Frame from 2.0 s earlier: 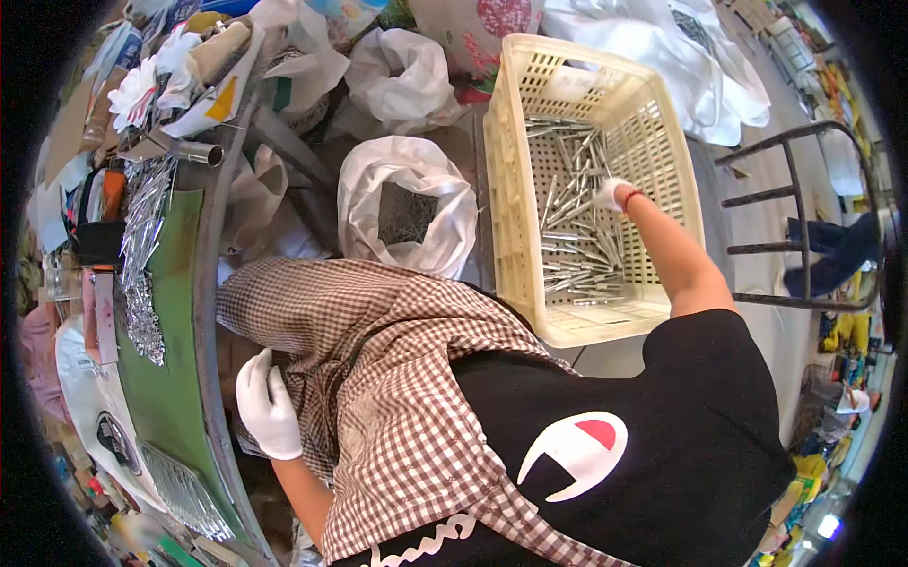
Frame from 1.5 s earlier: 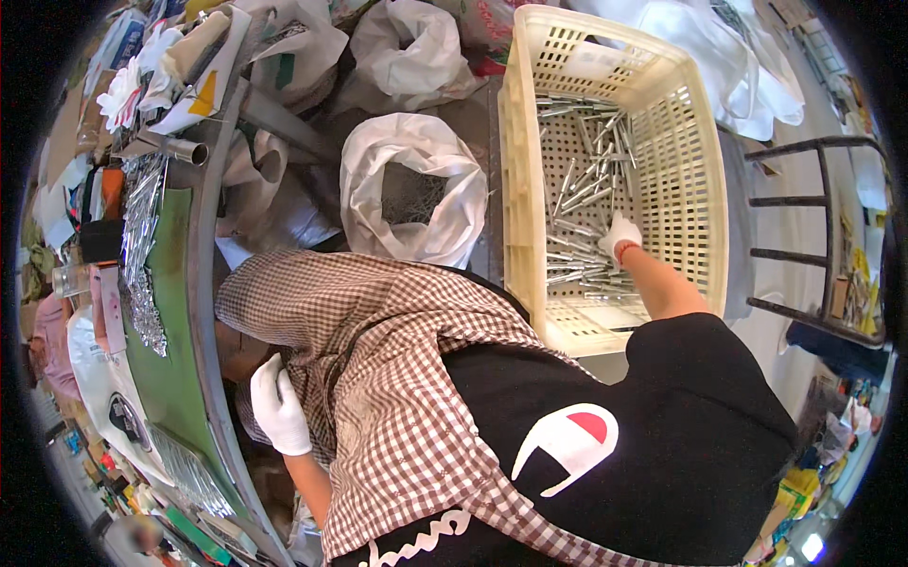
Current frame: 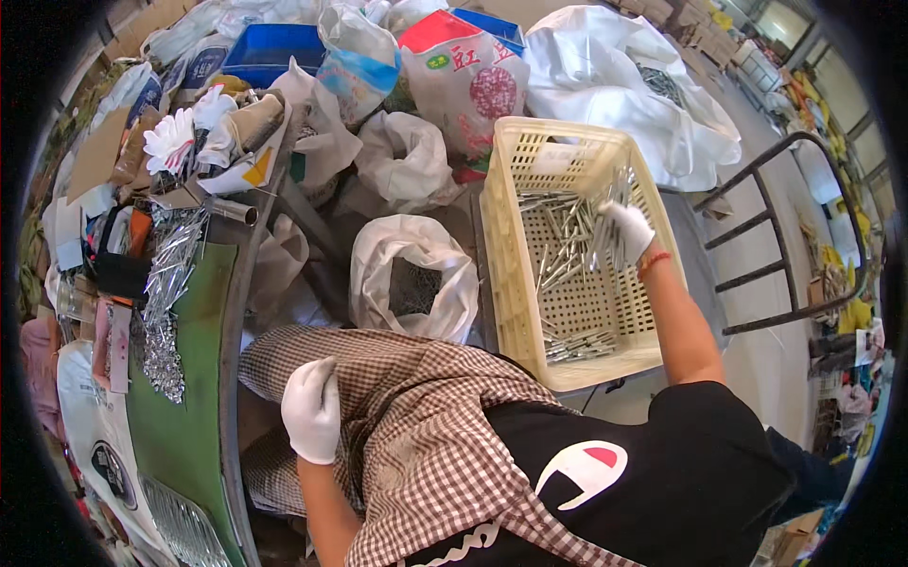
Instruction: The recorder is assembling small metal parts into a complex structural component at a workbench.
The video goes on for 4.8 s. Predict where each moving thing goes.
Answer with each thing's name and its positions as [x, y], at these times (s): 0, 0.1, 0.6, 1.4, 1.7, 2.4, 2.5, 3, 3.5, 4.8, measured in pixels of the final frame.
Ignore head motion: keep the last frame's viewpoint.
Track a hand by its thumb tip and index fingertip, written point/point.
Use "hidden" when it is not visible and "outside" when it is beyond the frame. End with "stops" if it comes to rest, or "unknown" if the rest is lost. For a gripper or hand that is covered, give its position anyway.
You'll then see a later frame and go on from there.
bundle of metal tubes: [611, 220] [601, 196] [310, 424] [355, 476] [311, 480] [303, 493] [309, 492] [316, 497] [311, 494] [327, 509]
left hand: [327, 378]/[325, 365] [340, 370]/[337, 355] [298, 435]/[264, 410] [371, 480]/[339, 458] [352, 472]/[312, 459] [348, 460]/[316, 458] [360, 461]/[323, 455] [344, 485]/[321, 468] [312, 494]/[301, 457] [333, 474]/[321, 440]
right hand: [597, 220]/[596, 227] [595, 171]/[585, 179] [314, 411]/[318, 418] [316, 430]/[355, 446] [276, 451]/[285, 454] [283, 490]/[261, 485] [292, 488]/[274, 484] [274, 475]/[271, 470] [240, 469]/[242, 469] [224, 276]/[215, 274]

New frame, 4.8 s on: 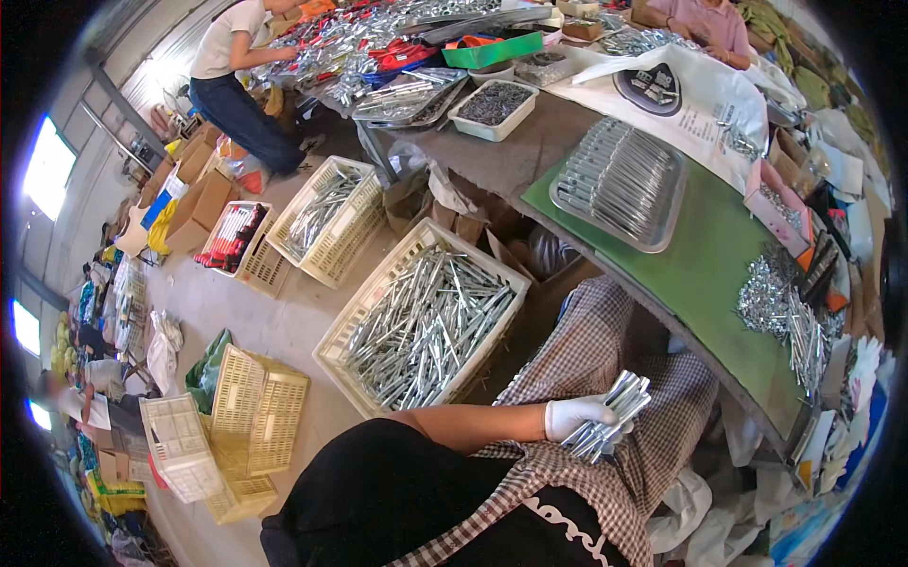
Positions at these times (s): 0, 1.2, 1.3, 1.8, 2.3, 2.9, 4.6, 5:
bundle of metal tubes: [607, 417] [639, 421] [638, 420] [607, 414] [723, 308] [743, 278] [592, 325] [601, 329]
single metal tube: hidden hidden [768, 504] [625, 397] hidden hidden hidden hidden
metal rod with thick end: hidden hidden hidden hidden hidden hidden [643, 213] [623, 247]
left hand: [613, 419]/[636, 414] [642, 423]/[660, 418] [640, 422]/[658, 418] [604, 416]/[631, 410] [706, 357]/[714, 269] [730, 310]/[717, 224] [583, 322]/[568, 278] [587, 325]/[578, 278]

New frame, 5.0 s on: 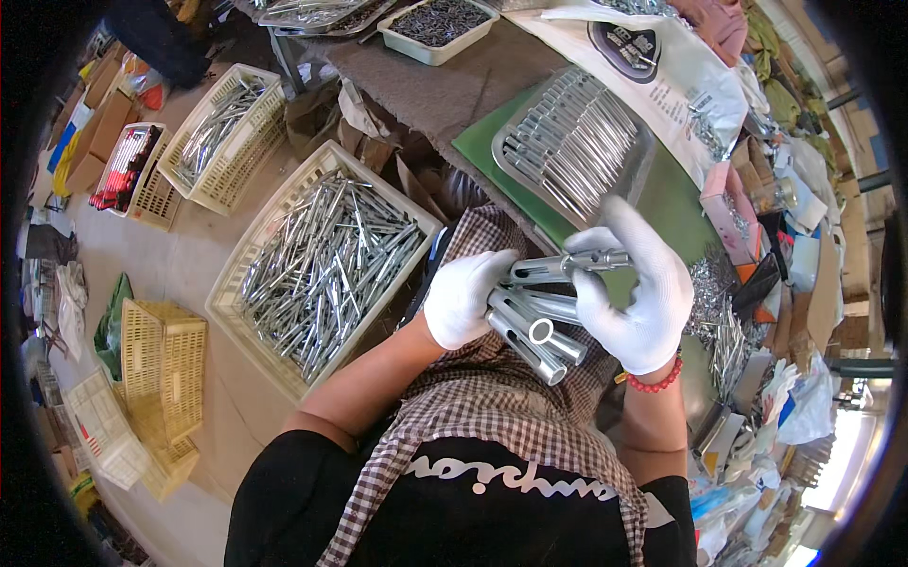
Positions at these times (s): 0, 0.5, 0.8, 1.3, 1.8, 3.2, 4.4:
bundle of metal tubes: [533, 315] [527, 305] [514, 302] [512, 297] [500, 306] [476, 295] [481, 282]
left hand: [517, 304]/[514, 254] [514, 306]/[507, 262] [504, 302]/[494, 257] [505, 308]/[491, 253] [485, 298]/[489, 257] [458, 272]/[467, 246] [481, 293]/[467, 243]
right hand: [584, 279]/[603, 191] [578, 144]/[578, 130] [560, 142]/[569, 127] [569, 142]/[579, 125] [703, 254]/[739, 206] [539, 160]/[552, 147] [609, 311]/[675, 219]

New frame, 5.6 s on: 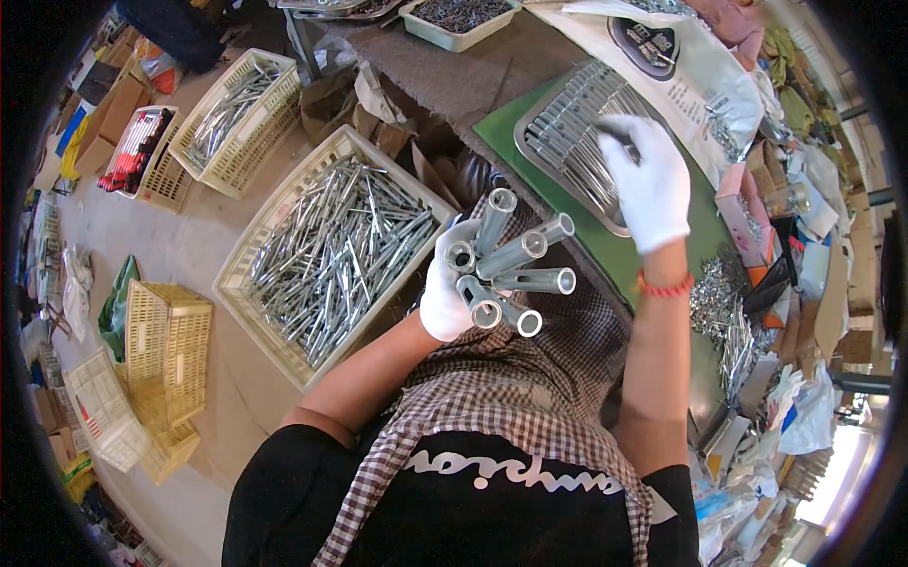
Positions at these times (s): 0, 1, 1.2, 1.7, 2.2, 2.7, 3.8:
bundle of metal tubes: [505, 265] [499, 263] [499, 270] [480, 256] [502, 264] [530, 278] [527, 286]
metal rod with thick end: hidden [651, 268] [613, 282] [556, 261] hidden hidden hidden
metal rod with thick end: hidden hidden hidden hidden hidden [678, 253] [561, 273]
left hand: [509, 294]/[482, 226] [456, 248]/[484, 218] [461, 258]/[488, 226] [426, 236]/[474, 220] [509, 292]/[478, 227] [529, 299]/[502, 238] [526, 295]/[511, 243]
right hand: [600, 148]/[603, 123] [637, 272]/[663, 226] [592, 290]/[612, 250] [594, 249]/[586, 195] [593, 126]/[602, 112] [667, 258]/[677, 179] [545, 292]/[541, 251]

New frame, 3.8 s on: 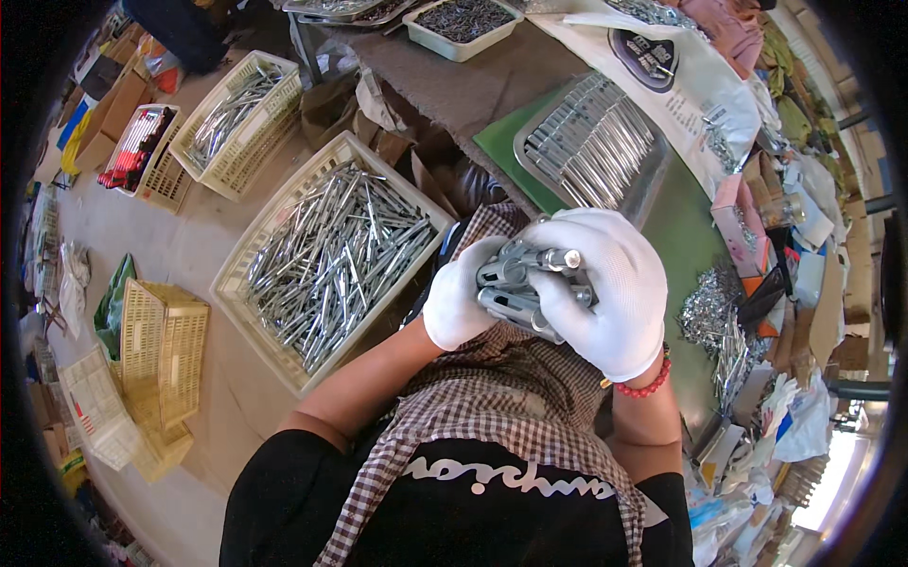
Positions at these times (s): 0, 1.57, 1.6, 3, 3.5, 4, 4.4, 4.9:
bundle of metal tubes: [519, 285] [513, 270] [514, 268] [515, 270] [514, 266] [514, 261] [512, 260] [516, 250]
metal rod with thick end: hidden [649, 155] [670, 170] [556, 291] hidden hidden hidden hidden
metal rod with thick end: hidden hidden hidden hidden hidden hidden [629, 110] [622, 286]
left hand: [519, 294]/[505, 242] [519, 296]/[487, 235] [520, 296]/[487, 235] [531, 293]/[494, 234] unknown
right hand: [537, 280]/[533, 237] [650, 142]/[651, 111] [674, 162]/[675, 122] [548, 301]/[549, 270] [607, 151]/[607, 125] [599, 121]/[610, 110] [625, 118]/[633, 95] [600, 298]/[622, 255]

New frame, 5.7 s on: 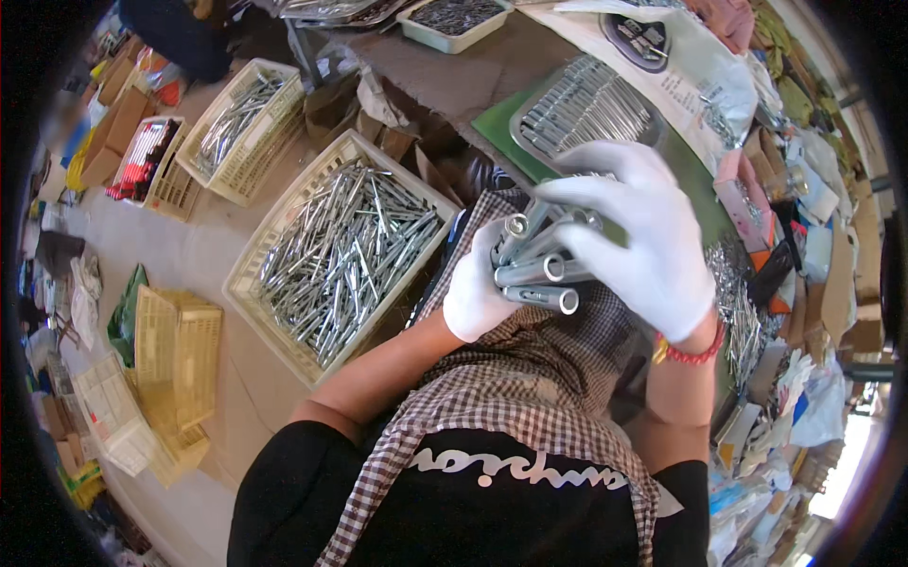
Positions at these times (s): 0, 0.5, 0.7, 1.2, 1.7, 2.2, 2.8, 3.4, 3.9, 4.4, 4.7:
bundle of metal tubes: [536, 262] [548, 313] [542, 307] [538, 274] [485, 259] [486, 248] [686, 252] [702, 278] [678, 154] [677, 170] [673, 169]
steel tray of metal rods: [586, 125] [586, 125] [586, 125] [586, 125] [586, 128] [588, 102] stops
single slotted metal tube: [570, 224] [741, 273] [736, 302] [708, 332] stops
left hand: [540, 272]/[506, 223] [543, 326]/[541, 275] [540, 328]/[540, 280] [531, 295]/[530, 252] [500, 285]/[482, 234] [495, 276]/[480, 220] [651, 270]/[662, 211] [692, 285]/[718, 259] [673, 155]/[684, 148] [676, 198]/[692, 156] [675, 197]/[687, 155]
right hand: [569, 237]/[559, 198] [752, 292]/[724, 235] [722, 301]/[725, 275] [620, 274]/[640, 237] [551, 188]/[559, 177] [557, 162]/[567, 143] [684, 229]/[724, 211] [708, 297]/[747, 277] [699, 351]/[714, 346] stops

